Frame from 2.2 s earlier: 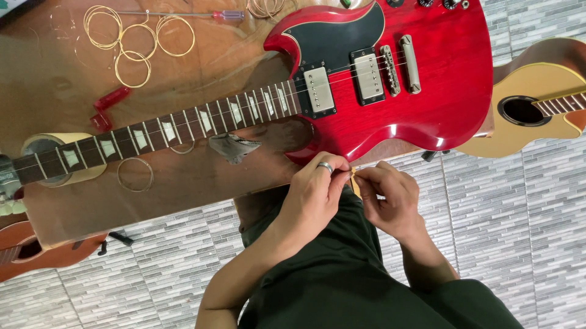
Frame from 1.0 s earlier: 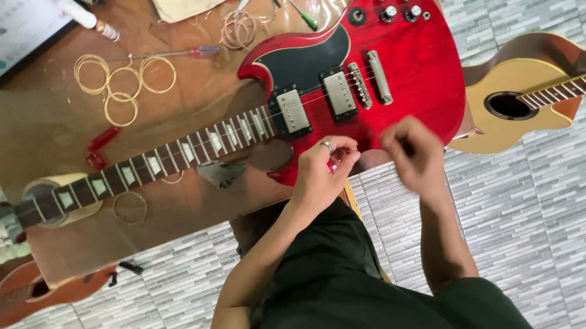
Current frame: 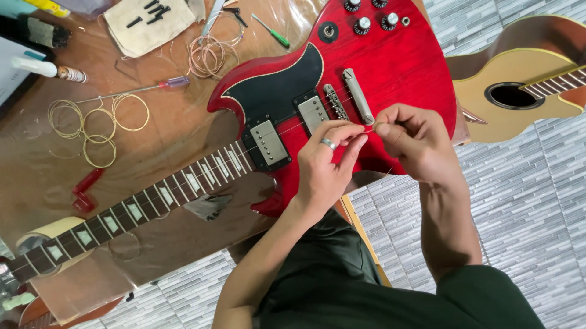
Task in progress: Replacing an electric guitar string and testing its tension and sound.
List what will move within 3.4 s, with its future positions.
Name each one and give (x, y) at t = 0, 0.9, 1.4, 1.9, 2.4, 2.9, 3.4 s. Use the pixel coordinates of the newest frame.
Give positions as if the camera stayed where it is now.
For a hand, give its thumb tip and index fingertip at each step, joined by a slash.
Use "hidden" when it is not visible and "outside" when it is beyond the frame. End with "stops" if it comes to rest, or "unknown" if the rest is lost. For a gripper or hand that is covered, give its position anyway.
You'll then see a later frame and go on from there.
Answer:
thin steel guitar string: (371, 132) (362, 127) (389, 155) (389, 154) (389, 153) (393, 153) (394, 154)
left hand: (364, 136)/(362, 128) (355, 130)/(351, 130) (342, 148)/(338, 142) (341, 151)/(338, 146) (336, 150)/(335, 146) (337, 151)/(336, 147) (340, 148)/(339, 145)
right hand: (378, 128)/(377, 129) (370, 122)/(368, 118) (386, 96)/(382, 94) (383, 92)/(381, 92) (381, 94)/(378, 93) (382, 95)/(378, 95) (376, 96)/(371, 96)

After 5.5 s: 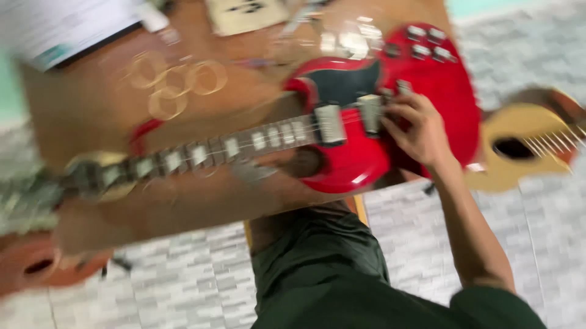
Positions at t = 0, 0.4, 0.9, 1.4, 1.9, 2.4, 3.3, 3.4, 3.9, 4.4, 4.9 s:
thin steel guitar string: hidden hidden outside outside outside outside (61, 189) (59, 190) (70, 185) stops
left hand: (24, 87)/(30, 83) outside outside outside outside outside (17, 211)/(5, 209) (14, 207)/(2, 205) outside (19, 213)/(8, 211) (19, 214)/(7, 210)
right hand: (382, 122)/(384, 110) (344, 112)/(342, 113) outside outside/(2, 222) outside outside (2, 205)/(8, 208) outside/(5, 208) (8, 191)/(13, 196) (11, 194)/(18, 200) (10, 198)/(18, 203)

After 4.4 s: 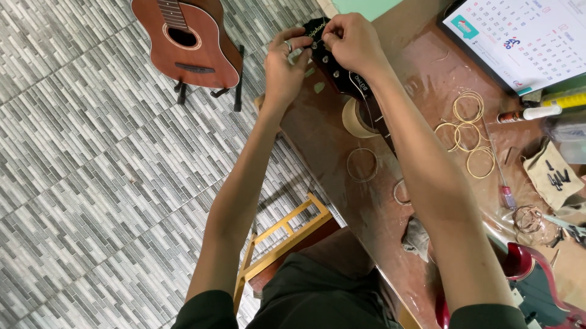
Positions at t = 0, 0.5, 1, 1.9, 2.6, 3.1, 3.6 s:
thin steel guitar string: (359, 91) (359, 90) (358, 91) (358, 89) (355, 92) (362, 78) (359, 74)
left hand: (311, 49)/(313, 41) (310, 51)/(315, 41) (310, 50)/(314, 40) (312, 52)/(312, 45) (302, 58)/(306, 36) (283, 47)/(291, 54) (282, 39)/(281, 41)
right hand: (329, 37)/(324, 45) (326, 38)/(322, 46) (327, 39)/(321, 47) (322, 38)/(319, 43) (325, 38)/(321, 42) (340, 47)/(335, 42) (388, 107)/(382, 99)

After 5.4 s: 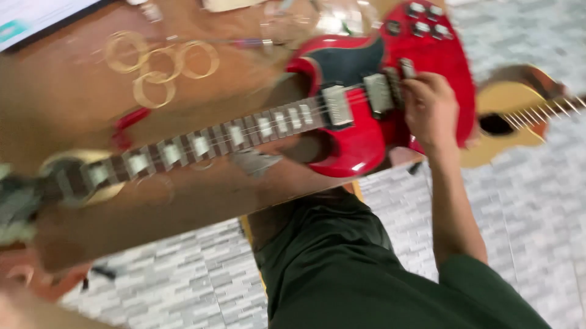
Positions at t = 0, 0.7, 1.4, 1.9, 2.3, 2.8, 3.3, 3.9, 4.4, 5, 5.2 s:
thin steel guitar string: hidden (29, 194) (44, 174) (34, 183) (30, 190) (29, 187) (29, 186) (31, 185) stops
red plastic string winder: (95, 161) (95, 161) (132, 107) outside (17, 280) (10, 249) outside outside (0, 233) (4, 234) outside
left hand: outside outside (144, 119)/(124, 106) outside (16, 263)/(7, 259) (8, 245)/(5, 243) outside/(18, 230) outside/(10, 235) (37, 223)/(36, 227) (46, 230)/(40, 236) outside
right hand: (407, 89)/(405, 84) (90, 193)/(50, 198) (114, 173)/(62, 166) (111, 180)/(55, 179) (105, 183)/(50, 186) (107, 180)/(51, 184) (106, 179)/(50, 183) (108, 179)/(52, 182) (108, 179)/(52, 183) (110, 178)/(54, 182) (119, 179)/(57, 182)

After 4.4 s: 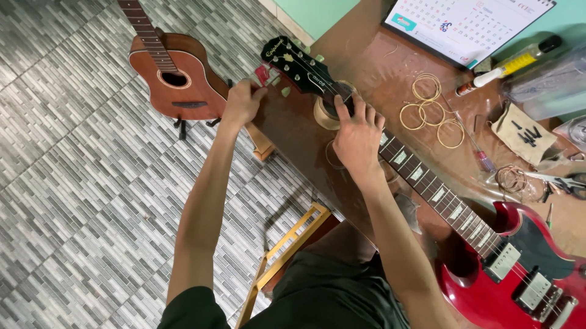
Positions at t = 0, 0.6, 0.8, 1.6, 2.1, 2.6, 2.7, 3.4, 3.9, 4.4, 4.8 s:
red plastic string winder: (262, 76) (262, 79) (251, 51) (263, 78) (261, 72) (260, 75) (267, 79) (250, 61) (261, 80) (266, 77) (262, 73)
left hand: (268, 90)/(260, 90) (264, 98)/(257, 96) (245, 53)/(243, 52) (265, 79)/(261, 73) (262, 72)/(256, 69) (250, 75)/(246, 74) (270, 91)/(261, 97) (239, 55)/(236, 59) (266, 84)/(255, 86) (277, 83)/(263, 84) (267, 71)/(257, 72)

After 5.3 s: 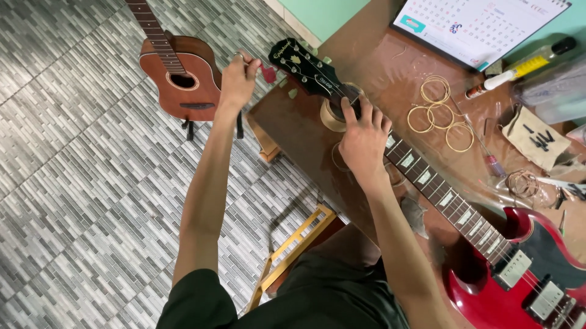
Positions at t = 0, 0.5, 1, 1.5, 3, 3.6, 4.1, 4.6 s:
thin steel guitar string: (333, 88) (301, 66) (289, 62) (335, 91) stops
left hand: (257, 61)/(254, 69) (259, 68)/(251, 69) (261, 69)/(254, 78) (262, 82)/(255, 76) (279, 86)/(274, 79) (265, 70)/(255, 71) (262, 75)/(254, 78) (270, 97)/(263, 98)
right hand: (358, 130)/(346, 99) (303, 79)/(306, 65) (288, 56)/(287, 56) (352, 106)/(353, 97) (346, 117)/(340, 96) stops

